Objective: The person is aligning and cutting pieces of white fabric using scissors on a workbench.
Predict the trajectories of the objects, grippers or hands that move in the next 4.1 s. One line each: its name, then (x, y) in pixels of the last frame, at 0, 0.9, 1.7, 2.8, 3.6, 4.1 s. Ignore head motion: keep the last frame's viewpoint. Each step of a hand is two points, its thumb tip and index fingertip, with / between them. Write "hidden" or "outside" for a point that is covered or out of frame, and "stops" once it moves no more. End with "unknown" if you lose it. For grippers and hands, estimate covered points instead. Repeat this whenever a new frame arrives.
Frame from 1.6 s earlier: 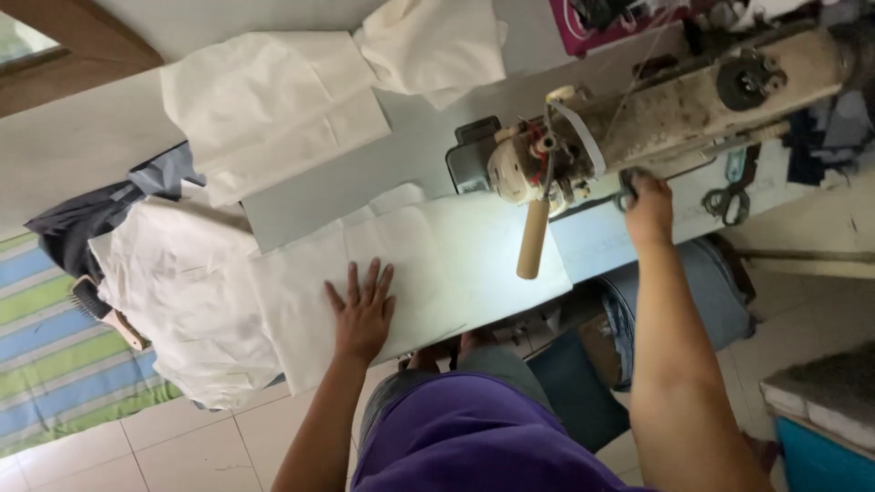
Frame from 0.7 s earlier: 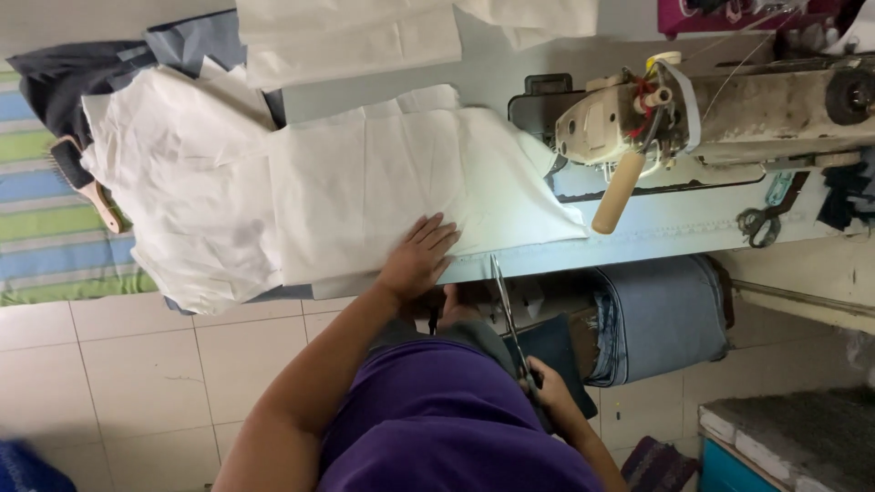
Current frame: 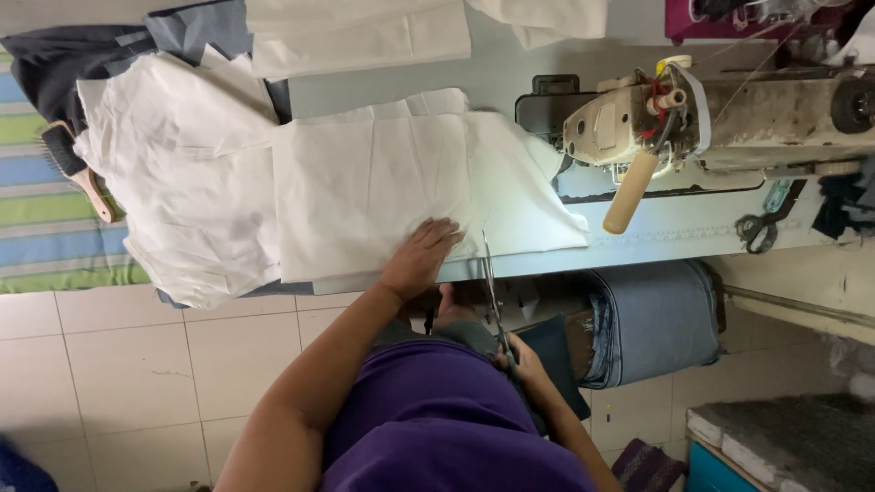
large grey-handled scissors: (495, 307) (483, 286) (475, 238) (475, 195) (506, 235) (525, 287)
folded white fabric piece: (390, 194) (383, 198) (375, 213) (375, 216) (379, 214) (435, 170)
curved white fabric offcut: hidden hidden (522, 206) (535, 218) (585, 6) (585, 6)
left hand: (446, 250)/(462, 235) (445, 262)/(467, 250) (445, 281)/(464, 270) (514, 202)/(532, 184) (410, 150)/(385, 111) (476, 199)/(493, 160)
right hand: (495, 354)/(497, 356) (467, 323)/(482, 331) (460, 276)/(472, 290) (458, 255)/(475, 263) (489, 269)/(500, 275) (521, 332)/(530, 331)

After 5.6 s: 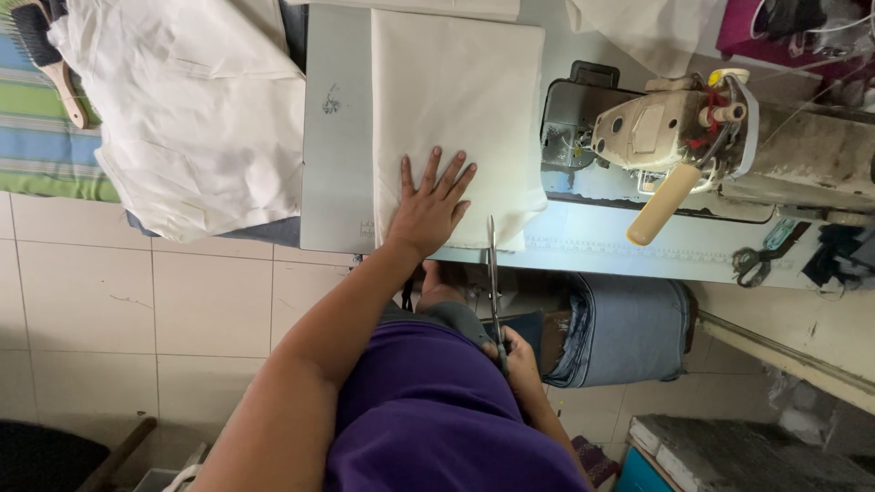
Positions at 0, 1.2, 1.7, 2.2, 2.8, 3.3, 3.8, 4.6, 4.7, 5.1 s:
large grey-handled scissors: (494, 294) (491, 276) (488, 260) (486, 245) (486, 223) (489, 208) (491, 183) (492, 160) (493, 165) (496, 145)
left hand: (469, 202)/(476, 166) (480, 245)/(468, 181) (477, 252)/(465, 187) (474, 256)/(463, 195) (462, 180)/(460, 139) (463, 189)/(460, 147) (473, 149)/(467, 103) (469, 133)/(466, 88) stops
right hand: (471, 341)/(489, 349) (471, 323)/(486, 327) (469, 301)/(483, 309) (469, 284)/(481, 296) (467, 263)/(480, 277) (469, 245)/(483, 262) (473, 216)/(482, 235) (477, 200)/(486, 216) (474, 204)/(484, 221) (479, 177)/(486, 199)

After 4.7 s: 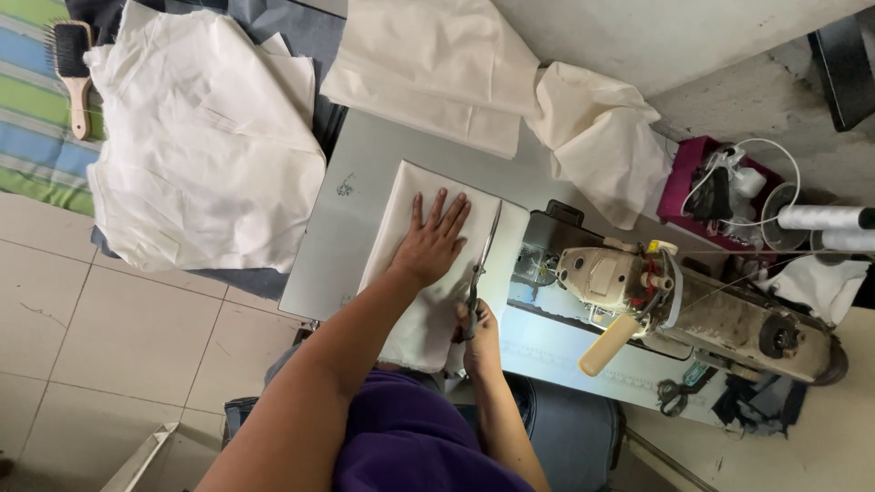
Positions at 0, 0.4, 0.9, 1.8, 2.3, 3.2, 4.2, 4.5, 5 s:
large grey-handled scissors: (479, 271) (485, 255) (493, 398) (482, 418) (484, 389) (498, 373) (524, 366) (592, 390) (617, 370)
folded white fabric piece: (435, 267) (435, 267) (428, 258) (438, 263) (442, 269) (424, 257) (391, 274) (336, 198) (453, 62)
narrow white fabric strip: (503, 262) (503, 262) (523, 333) hidden hidden hidden hidden hidden hidden
left hand: (464, 240)/(469, 204) (465, 240)/(470, 204) (412, 221)/(392, 181) (425, 306)/(432, 292) (438, 286)/(455, 258) (461, 306)/(473, 270) (437, 334)/(446, 282) (352, 222)/(356, 205) (495, 108)/(495, 80)
right hand: (456, 301)/(462, 318) (466, 279)/(467, 298) (466, 406)/(473, 399) (470, 465)/(454, 462) (485, 422)/(441, 408) (494, 398)/(459, 387) (498, 386)/(488, 388) (557, 410)/(553, 411) (583, 373)/(583, 380)

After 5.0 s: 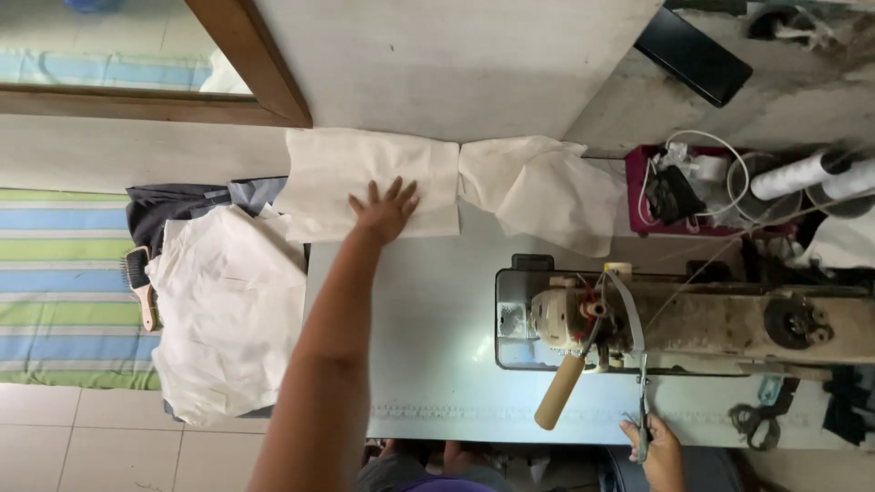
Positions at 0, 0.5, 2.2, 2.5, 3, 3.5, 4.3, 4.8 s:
large grey-handled scissors: (643, 407) (645, 376) hidden hidden (651, 372) stops
large white fabric piece: (226, 312) (226, 312) (227, 306) (204, 272) (373, 326) (364, 391) (252, 366) (224, 337)
left hand: (412, 202)/(410, 179) (220, 318)/(214, 307) (214, 346)/(207, 346) (282, 326)/(282, 306) (326, 443)/(352, 410) (162, 466)/(196, 430) outside/(103, 425) outside
right hand: (623, 420)/(627, 428) (633, 383)/(657, 370) unknown

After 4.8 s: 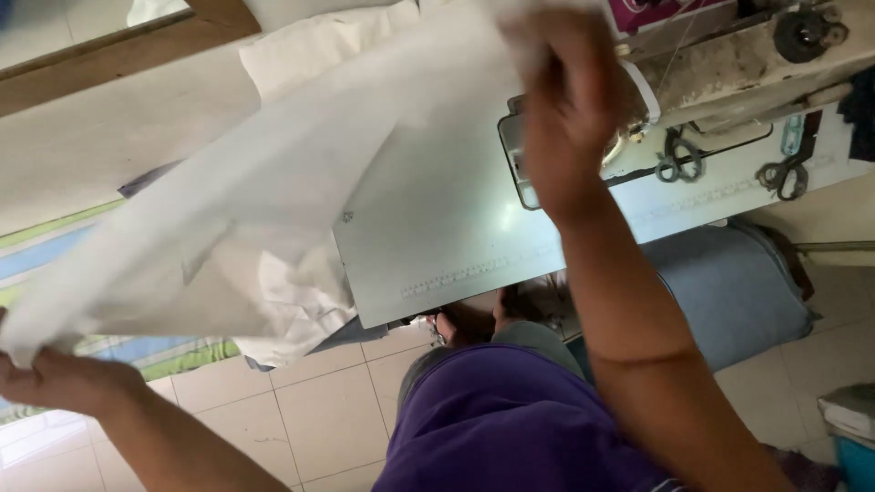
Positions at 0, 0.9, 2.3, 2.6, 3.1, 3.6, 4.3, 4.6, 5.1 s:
large white fabric piece: (273, 191) (392, 271) (458, 244) (441, 241) (458, 239) (463, 243) stops
left hand: (28, 338)/(9, 316) (274, 350)/(297, 318) (388, 290)/(401, 261) (319, 266)/(321, 249) (332, 216)/(334, 205) (362, 235)/(338, 219) (360, 240)/(352, 232) (347, 242)/(341, 233) (348, 230)/(344, 238)
right hand: (532, 65)/(512, 52) (592, 237)/(582, 233) (620, 237)/(652, 233) (566, 228)/(562, 228) (624, 180)/(627, 187) (583, 197)/(571, 193) (589, 176)/(595, 171) (599, 166)/(605, 170) (581, 180)/(580, 176)

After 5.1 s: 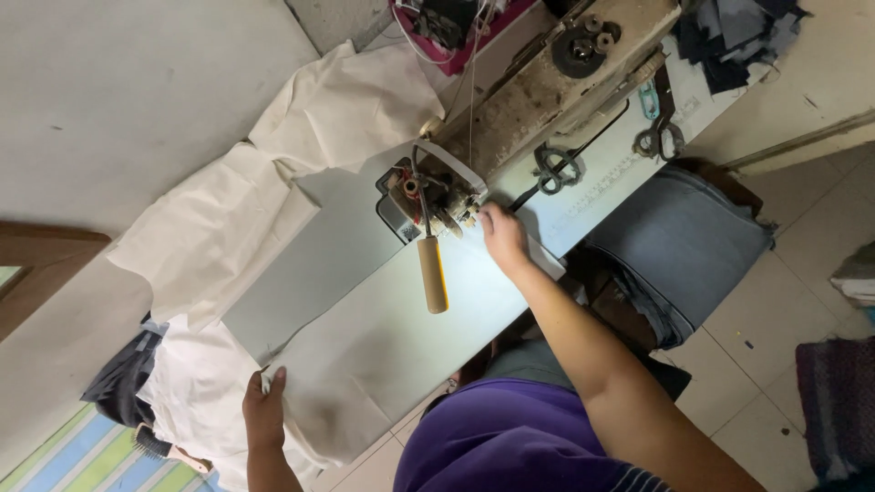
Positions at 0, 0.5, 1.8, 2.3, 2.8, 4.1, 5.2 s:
large white fabric piece: (399, 331) (402, 329) (399, 318) (403, 323) (410, 326) (402, 332) (417, 314)
left hand: (280, 367)/(281, 373) (289, 372)/(281, 356) (359, 349)/(349, 324) (416, 296)/(416, 268) (321, 339)/(302, 337) (433, 311)/(432, 284) (397, 314)/(386, 286)
right hand: (482, 213)/(481, 208) (480, 224)/(482, 227) (487, 196)/(501, 195) (493, 207)/(503, 205) (493, 211)/(501, 207) (485, 228)/(486, 226) (408, 306)/(401, 280)

